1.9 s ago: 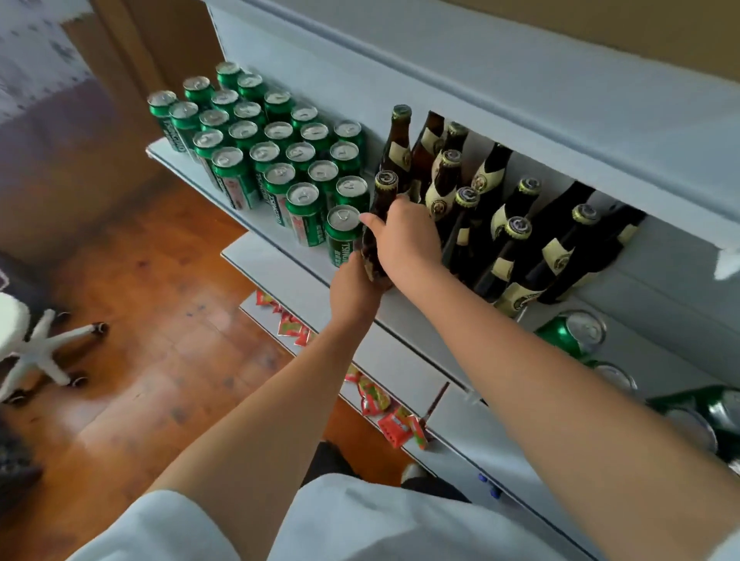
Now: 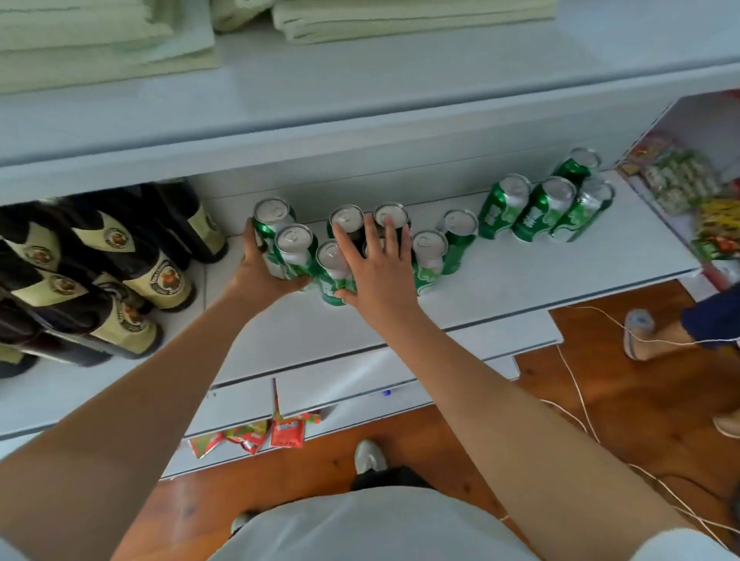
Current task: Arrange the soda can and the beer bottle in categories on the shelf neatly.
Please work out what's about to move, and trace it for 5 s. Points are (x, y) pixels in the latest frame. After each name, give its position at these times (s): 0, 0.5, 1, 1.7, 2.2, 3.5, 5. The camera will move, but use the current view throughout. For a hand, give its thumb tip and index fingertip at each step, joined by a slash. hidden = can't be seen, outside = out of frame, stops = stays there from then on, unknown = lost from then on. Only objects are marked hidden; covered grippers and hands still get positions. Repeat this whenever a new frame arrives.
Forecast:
green Sprite can: (456, 239) (456, 239) (425, 197) hidden hidden hidden hidden
green Sprite can: (427, 259) (427, 259) (414, 241) hidden hidden hidden hidden
right hand: (337, 289)/(340, 222) (428, 233)/(471, 197) (420, 204)/(441, 201) (24, 296)/(27, 267) outside outside outside

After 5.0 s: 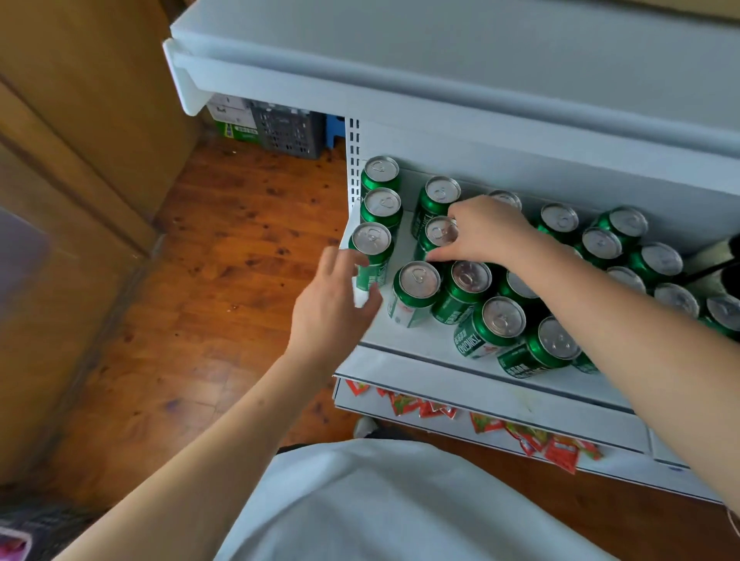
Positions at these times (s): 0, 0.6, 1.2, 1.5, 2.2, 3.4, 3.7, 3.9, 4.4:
green Tsingtao can: (414, 293) (421, 279) (416, 267) stops
green Tsingtao can: (437, 237) (436, 227) (423, 220) stops
green Tsingtao can: (438, 199) (441, 188) (431, 181) (425, 183) stops
green Tsingtao can: (462, 290) (462, 290) (462, 290) (462, 290) (460, 289) (463, 283) (465, 285) (464, 278) (497, 288)
green Tsingtao can: (488, 246) (488, 246) (488, 246) (488, 246) (488, 246) (484, 242) (468, 230) (474, 227) (474, 227)
green Tsingtao can: (520, 288) (520, 288) (520, 288) (520, 288) (520, 288) (520, 288) (520, 288) (520, 288) (514, 270)
left hand: (379, 282)/(361, 259) (423, 304)/(419, 249) (424, 284)/(367, 201) (347, 180)/(330, 182) (394, 215)/(390, 188) (466, 301)/(445, 261) (466, 299)/(447, 257) (466, 292)/(443, 250) (514, 353)/(500, 293)
right hand: (424, 258)/(463, 239) (438, 180)/(469, 177) (420, 183)/(460, 174) (430, 179)/(454, 186) (452, 301)/(469, 255) (465, 248)/(506, 239) (447, 225)/(496, 228) (511, 239)/(522, 229) (508, 285)/(521, 255)

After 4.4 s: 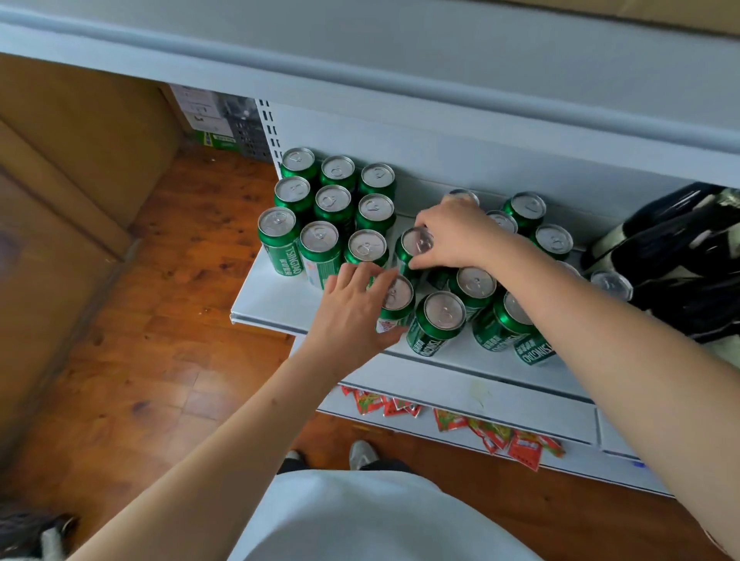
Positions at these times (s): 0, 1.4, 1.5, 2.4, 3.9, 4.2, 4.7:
green Tsingtao can: (394, 302) (403, 273) (408, 276) stops
green Tsingtao can: (414, 251) (418, 222) stops
green Tsingtao can: (437, 323) (437, 323) (438, 318) (449, 279) stops
green Tsingtao can: (472, 289) (472, 289) (472, 289) (464, 230) hidden hidden hidden
green Tsingtao can: (512, 265) (512, 265) (512, 265) (512, 265) (525, 243) (517, 238) (502, 241)
green Tsingtao can: (564, 331) (564, 331) (564, 331) (564, 331) (555, 329) (556, 331) (538, 311)
green Tsingtao can: (556, 283) (556, 283) (556, 283) (556, 283) (556, 283) (556, 283) (548, 268)
left hand: (404, 327)/(393, 270) (369, 240)/(382, 208) (375, 254)/(391, 223) (451, 249)/(459, 216) (540, 247)/(547, 239) (530, 254)/(537, 233) (565, 238)/(583, 224)
right hand: (404, 263)/(421, 237) (388, 285)/(408, 239) (403, 285)/(428, 238) (442, 291)/(473, 256) (555, 298)/(595, 288) (535, 323)/(595, 311) (518, 301)/(578, 268)

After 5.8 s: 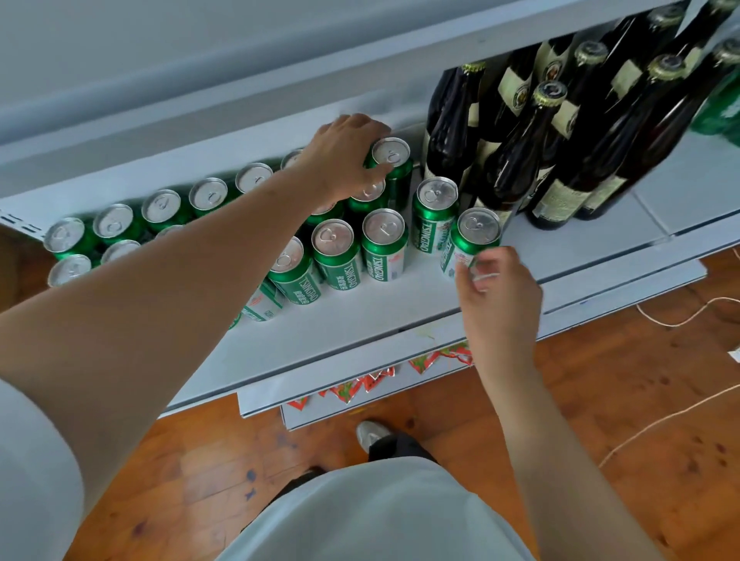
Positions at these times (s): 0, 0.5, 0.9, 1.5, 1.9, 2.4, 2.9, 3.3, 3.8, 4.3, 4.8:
green Tsingtao can: (71, 272) (71, 272) (71, 272) (71, 272) (71, 273) (86, 271) (80, 273) (80, 285) (69, 289) (61, 286) (61, 286)
green Tsingtao can: (253, 290) (253, 290) (253, 290) (253, 290) (253, 290) (253, 290) (253, 290) (253, 290) (253, 290) (237, 298) (243, 291)
green Tsingtao can: hidden hidden (229, 233) (229, 233) (229, 233) (229, 233) (224, 232) (227, 230) (214, 238) (206, 235) (212, 238)
green Tsingtao can: (472, 241) (430, 230) (426, 222) (427, 221) (421, 224) (415, 228) stops
green Tsingtao can: (435, 213) (435, 213) (435, 213) (435, 213) (398, 179) (400, 179) (408, 174) stops
left hand: (387, 166)/(386, 127) (382, 161)/(393, 130) (370, 154)/(372, 138) (244, 277)/(186, 254) (81, 252)/(44, 262) (111, 277)/(73, 288) (102, 283)/(50, 278) (116, 259)/(72, 243) (119, 272)/(77, 246) (142, 331)/(105, 296) (140, 330)/(53, 288)
right hand: (454, 265)/(475, 259) (414, 262)/(436, 241) (411, 257)/(438, 229) (370, 244)/(451, 213) (364, 191)/(384, 164) (347, 208)/(388, 173) (161, 247)/(170, 212) (154, 263)/(187, 227) (141, 246)/(175, 212) (173, 324)/(189, 275) (204, 257)/(235, 230)

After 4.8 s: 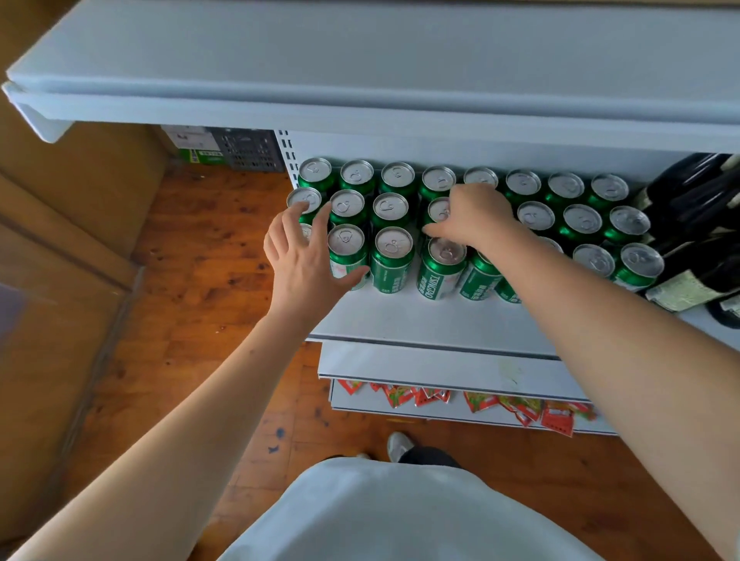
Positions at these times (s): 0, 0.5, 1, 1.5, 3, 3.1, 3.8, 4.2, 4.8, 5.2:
green Tsingtao can: (533, 220) (530, 220) (528, 221) (518, 221) (521, 220) (521, 220) (521, 220) hidden hidden hidden
green Tsingtao can: (590, 264) (590, 264) (590, 264) (590, 264) (581, 265) (584, 264) (572, 272) stops
green Tsingtao can: (624, 227) (624, 227) (624, 227) (624, 227) (600, 225) stops
brown beer bottle: outside outside outside outside outside outside outside outside (738, 251) outside
left hand: (364, 265)/(324, 207) (464, 269)/(423, 240) (465, 262)/(432, 226) (496, 260)/(470, 240) (604, 272)/(577, 236) (613, 269)/(587, 234) (616, 280)/(608, 242) (722, 314)/(711, 269) outside/(690, 240) outside
right hand: (425, 228)/(459, 216) (481, 224)/(510, 218) (492, 214)/(506, 198) (507, 232)/(530, 222) (594, 221)/(621, 207) (608, 226)/(642, 215) (684, 263)/(701, 260) (729, 311)/outside (713, 310)/(719, 266) outside

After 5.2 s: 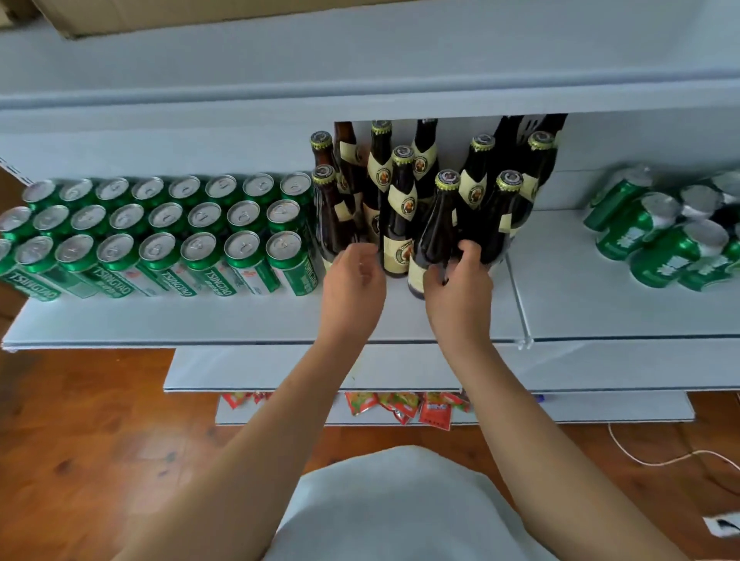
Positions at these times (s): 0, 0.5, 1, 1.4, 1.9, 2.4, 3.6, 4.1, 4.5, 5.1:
brown beer bottle: (434, 237) (413, 238) (396, 238) (395, 239) (395, 239) (394, 236) (381, 229) (376, 231) (375, 232) (384, 230)
brown beer bottle: (324, 164) (324, 164) (324, 164) (324, 164) (324, 164) (324, 164) (321, 182) (324, 169) stops
left hand: (371, 264)/(376, 248) (421, 297)/(399, 271) (353, 276)/(317, 262) (361, 252)/(300, 221) (354, 251)/(308, 218) (339, 254)/(287, 193) (308, 224)/(313, 170) (331, 259)/(312, 197) (330, 257)/(331, 216) (347, 250)/(326, 227)
right hand: (435, 264)/(458, 242) (398, 266)/(426, 240) (368, 265)/(401, 222) (432, 199)/(399, 212) (406, 172)/(380, 203) (387, 272)/(390, 232) (350, 258)/(386, 231) (351, 257)/(380, 240) (350, 257)/(379, 240) (356, 254)/(392, 225)

